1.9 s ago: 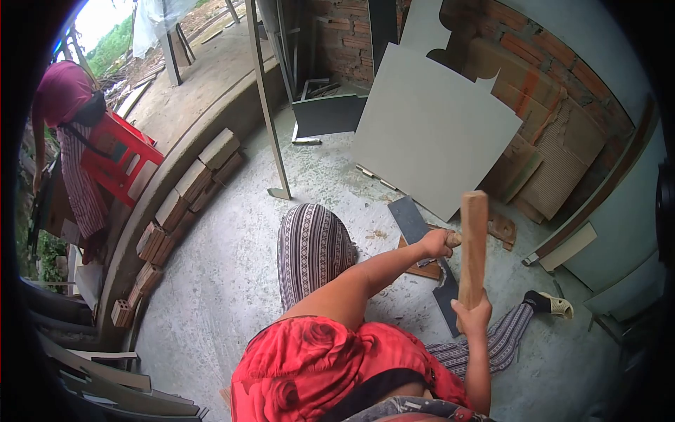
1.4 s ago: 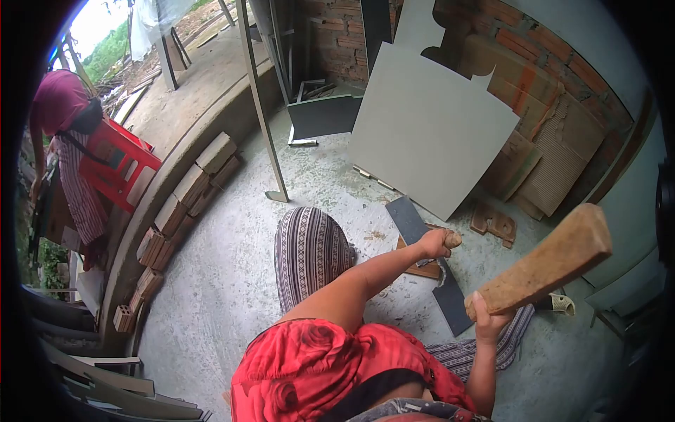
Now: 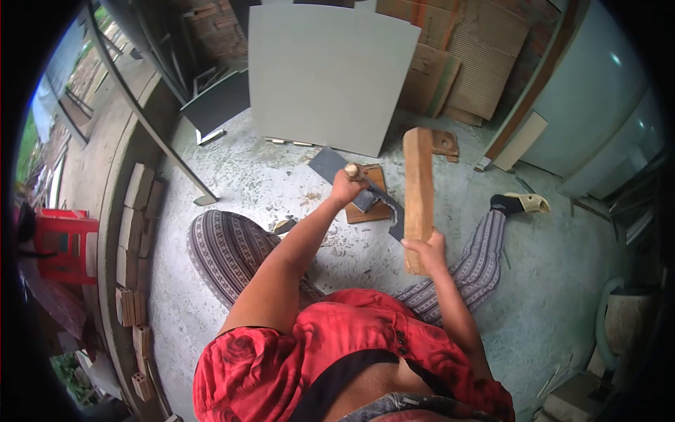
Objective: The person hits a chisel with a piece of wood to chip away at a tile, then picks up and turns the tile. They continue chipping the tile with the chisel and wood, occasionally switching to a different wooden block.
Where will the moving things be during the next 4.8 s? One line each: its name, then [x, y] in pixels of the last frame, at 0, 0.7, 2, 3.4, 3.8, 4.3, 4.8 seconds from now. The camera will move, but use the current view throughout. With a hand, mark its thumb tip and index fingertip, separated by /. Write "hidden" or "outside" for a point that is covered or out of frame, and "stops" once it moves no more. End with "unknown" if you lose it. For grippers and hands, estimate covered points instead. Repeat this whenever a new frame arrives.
wooden striking stick: [419, 198] [423, 136] [430, 188] [433, 197] stops
wooden-handled chisel: [352, 172] [366, 178] [364, 179] [258, 182] [263, 183] [277, 185] [286, 188]
long dark notched tile: [369, 195] [369, 195] [369, 195] [368, 206] [367, 182] [370, 212] [370, 208]
left hand: [367, 183]/[364, 174] [374, 191]/[372, 177] [374, 190]/[370, 179] [269, 200]/[271, 178] [274, 200]/[277, 178] [282, 201]/[289, 179] [286, 200]/[295, 182]
right hand: [406, 242]/[413, 232] [401, 231]/[414, 205] [444, 215]/[454, 201] [387, 242]/[388, 238] [398, 234]/[403, 223] [401, 239]/[396, 221] [486, 306]/[420, 278]

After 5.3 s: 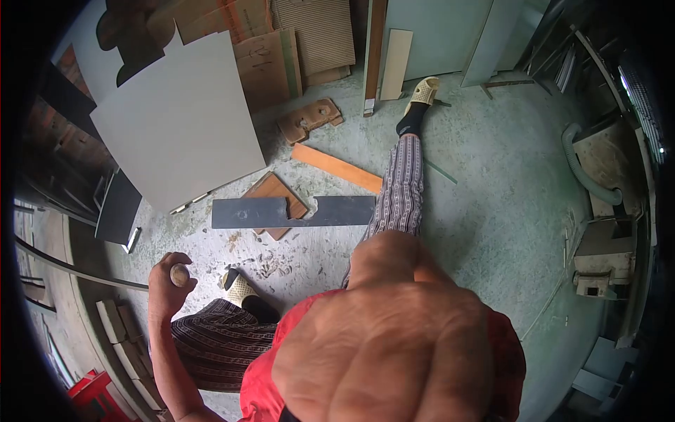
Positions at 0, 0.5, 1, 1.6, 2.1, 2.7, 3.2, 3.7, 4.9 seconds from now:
wooden striking stick: [337, 168] [337, 168] [337, 168] [337, 168] [337, 168] [337, 168] [337, 168] [334, 166] [324, 169]
wooden-handled chisel: [179, 275] [187, 267] [185, 271] [181, 275] [190, 266] [191, 269] [190, 266] [195, 235] [239, 211]
left hand: [192, 284]/[187, 265] [193, 275]/[190, 258] [184, 284]/[183, 262] [185, 291]/[179, 271] [194, 285]/[188, 263] [195, 286]/[188, 266] [197, 284]/[188, 264] [214, 247]/[203, 234] [261, 205]/[252, 203]
right hand: outside outside outside [292, 225]/[297, 223] [329, 236]/[326, 204] [326, 213]/[322, 204] [330, 193]/[334, 177] [355, 189]/[360, 163] [337, 205]/[332, 192]

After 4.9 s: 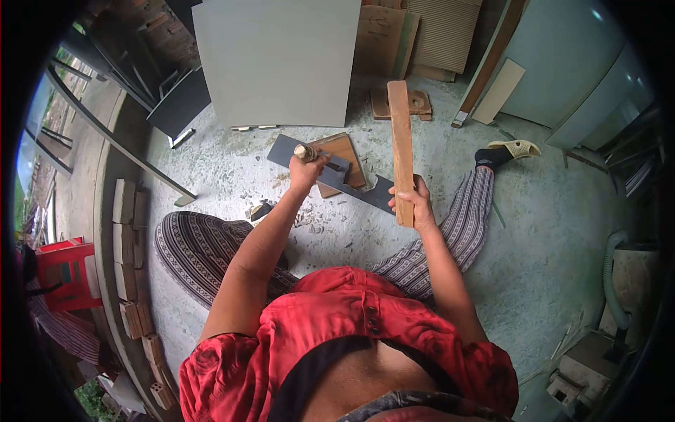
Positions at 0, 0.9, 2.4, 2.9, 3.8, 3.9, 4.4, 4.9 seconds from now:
wooden striking stick: [402, 154] [329, 162] [390, 194] stops
wooden-handled chisel: [305, 154] hidden [337, 158] [337, 161] stops
left hand: [329, 158]/[321, 153] [338, 162]/[332, 155] [344, 170]/[337, 156] [345, 174]/[339, 156] stops
right hand: [403, 191]/[402, 178] [365, 214]/[377, 177] [376, 213]/[388, 209] stops

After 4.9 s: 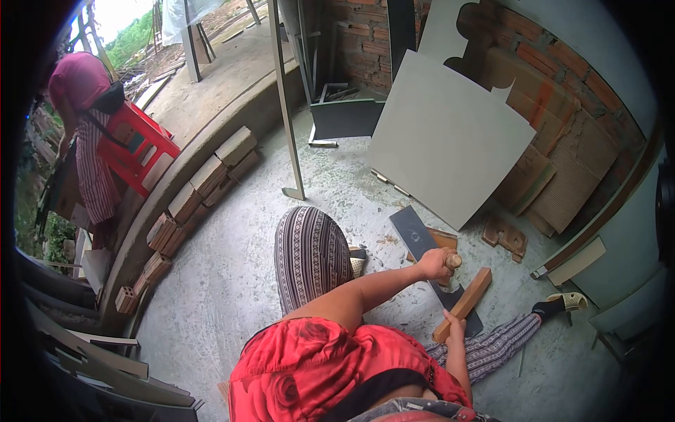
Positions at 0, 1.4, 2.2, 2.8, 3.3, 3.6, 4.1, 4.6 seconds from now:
wooden striking stick: [464, 304] [463, 279] [465, 307] stops
right hand: [446, 312]/[455, 314] [446, 328]/[459, 309] [456, 310]/[449, 315] stops

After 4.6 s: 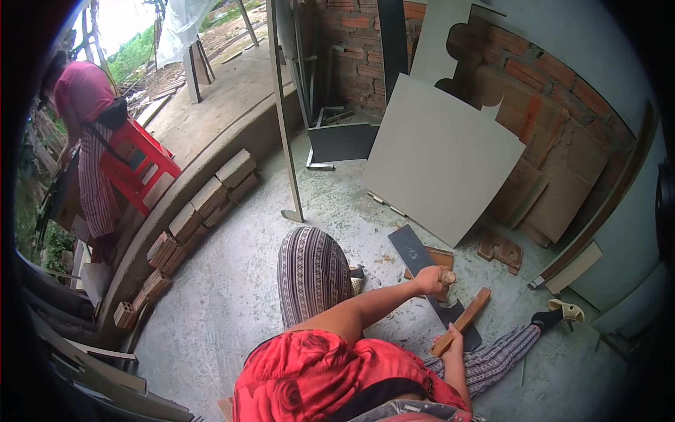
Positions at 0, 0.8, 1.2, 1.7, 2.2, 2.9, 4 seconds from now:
wooden striking stick: [463, 321] [469, 322] [467, 321] [471, 304] [452, 295] [445, 296] [474, 308]
right hand: [452, 324]/[447, 330] [466, 325]/[454, 329] [460, 325]/[452, 329] [455, 332]/[460, 326] [441, 337]/[448, 320] [438, 337]/[443, 323] [471, 322]/[459, 321]

